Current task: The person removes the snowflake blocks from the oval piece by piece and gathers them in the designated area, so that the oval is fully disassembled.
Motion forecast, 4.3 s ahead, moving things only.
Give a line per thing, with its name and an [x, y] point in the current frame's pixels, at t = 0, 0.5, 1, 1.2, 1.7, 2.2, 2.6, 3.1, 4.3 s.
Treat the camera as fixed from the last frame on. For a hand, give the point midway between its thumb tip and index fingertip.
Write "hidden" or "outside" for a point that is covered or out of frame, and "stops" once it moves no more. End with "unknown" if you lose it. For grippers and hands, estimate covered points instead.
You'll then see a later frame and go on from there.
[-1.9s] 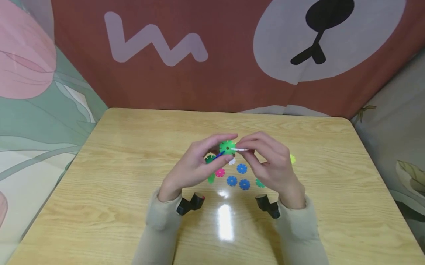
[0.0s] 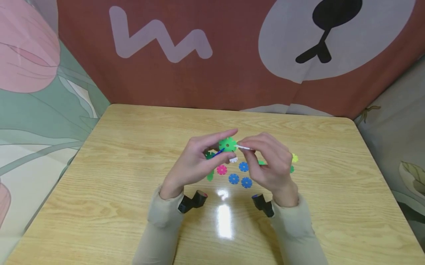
white snowflake block: [244, 147] [265, 132] [256, 136] [253, 140] [252, 143] stops
light green snowflake block: [228, 146] [224, 142] [221, 142] [220, 142] [218, 141] [220, 141] [232, 146] [239, 143] [238, 141]
dark blue snowflake block: [218, 152] [215, 150] [212, 150] [212, 150] [211, 150] [212, 149] [222, 153] [228, 145] [225, 141]
dark green snowflake block: [210, 156] [206, 154] [204, 154] [203, 154] [202, 153] [204, 152] [215, 154] [217, 145] [214, 141]
light green snowflake block: [210, 176] [207, 173] [205, 173] [204, 173] [203, 172] [206, 170] [209, 161] [212, 151] [211, 147]
left hand: [237, 146] [234, 144] [231, 143] [231, 144] [229, 143] [231, 142] [238, 141] [237, 148] [233, 144]
right hand: [243, 146] [265, 131] [261, 133] [259, 139] [260, 142] [253, 129] [237, 148] [238, 147] [237, 141]

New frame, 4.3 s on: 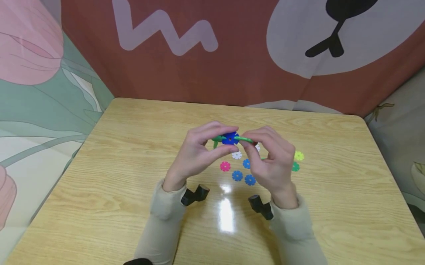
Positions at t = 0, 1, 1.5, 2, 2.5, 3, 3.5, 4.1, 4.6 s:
light green snowflake block: [244, 139] [282, 123] [302, 120] [299, 113] [279, 133] [276, 139] stops
dark blue snowflake block: [230, 138] [228, 133] [229, 134] [228, 134] [227, 134] [227, 136] [229, 135] [237, 146] [245, 142]
dark green snowflake block: [218, 138] [216, 135] [217, 135] [216, 135] [215, 135] [215, 137] [216, 135] [224, 142] [231, 140]
left hand: [238, 142] [237, 136] [237, 137] [237, 136] [236, 137] [236, 138] [236, 132] [242, 138] [243, 143]
right hand: [243, 139] [280, 123] [299, 119] [300, 112] [284, 132] [282, 140] [276, 124] [237, 147] [245, 143]

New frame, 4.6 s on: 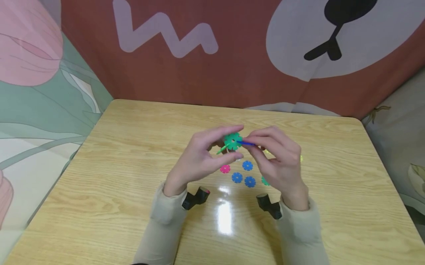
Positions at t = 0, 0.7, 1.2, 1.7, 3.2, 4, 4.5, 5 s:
dark blue snowflake block: [246, 144] [251, 141] [251, 139] [248, 143] [283, 122] [296, 128] [291, 139] [289, 143]
light green snowflake block: [223, 149] [227, 149] [225, 148] [221, 149] [220, 142] stops
right hand: [247, 144] [250, 139] [249, 139] [245, 143] [280, 123] [300, 126] [296, 138] [294, 143]

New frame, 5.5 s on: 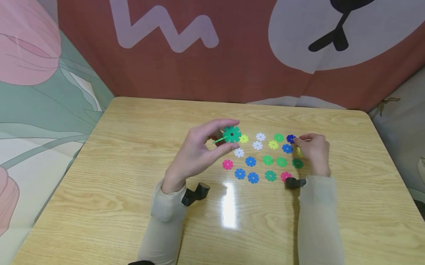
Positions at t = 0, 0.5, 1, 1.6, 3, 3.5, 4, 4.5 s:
dark green snowflake block: [232, 135] [237, 134] [246, 138] [248, 136] [251, 131] [254, 130] [266, 125] [269, 123]
light green snowflake block: [220, 139] [226, 140] [234, 144] [234, 139] [237, 135] [237, 132] [231, 127] [225, 139]
left hand: [241, 138] [243, 135] [249, 142] [246, 140] [244, 135] [241, 134] [232, 125] [225, 137]
right hand: [299, 138] [286, 121] [246, 142] [246, 140] [248, 133] [252, 132] [264, 127] [267, 126]

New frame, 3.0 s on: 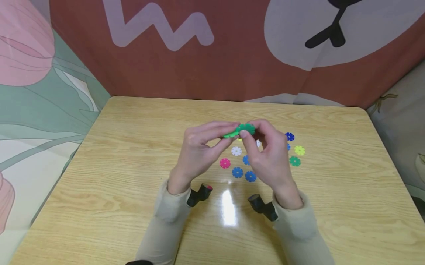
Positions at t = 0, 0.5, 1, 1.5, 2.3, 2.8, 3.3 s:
dark green snowflake block: [246, 130] [249, 128] [261, 123] [264, 122] [266, 122] [269, 120] [254, 121]
light green snowflake block: [231, 135] [230, 132] [226, 126] [221, 138] [221, 143] stops
left hand: [239, 134] [236, 133] [228, 124] [222, 136] [221, 141] [220, 138] [204, 116]
right hand: [243, 132] [247, 131] [259, 125] [262, 124] [264, 124] [267, 122] [253, 123]

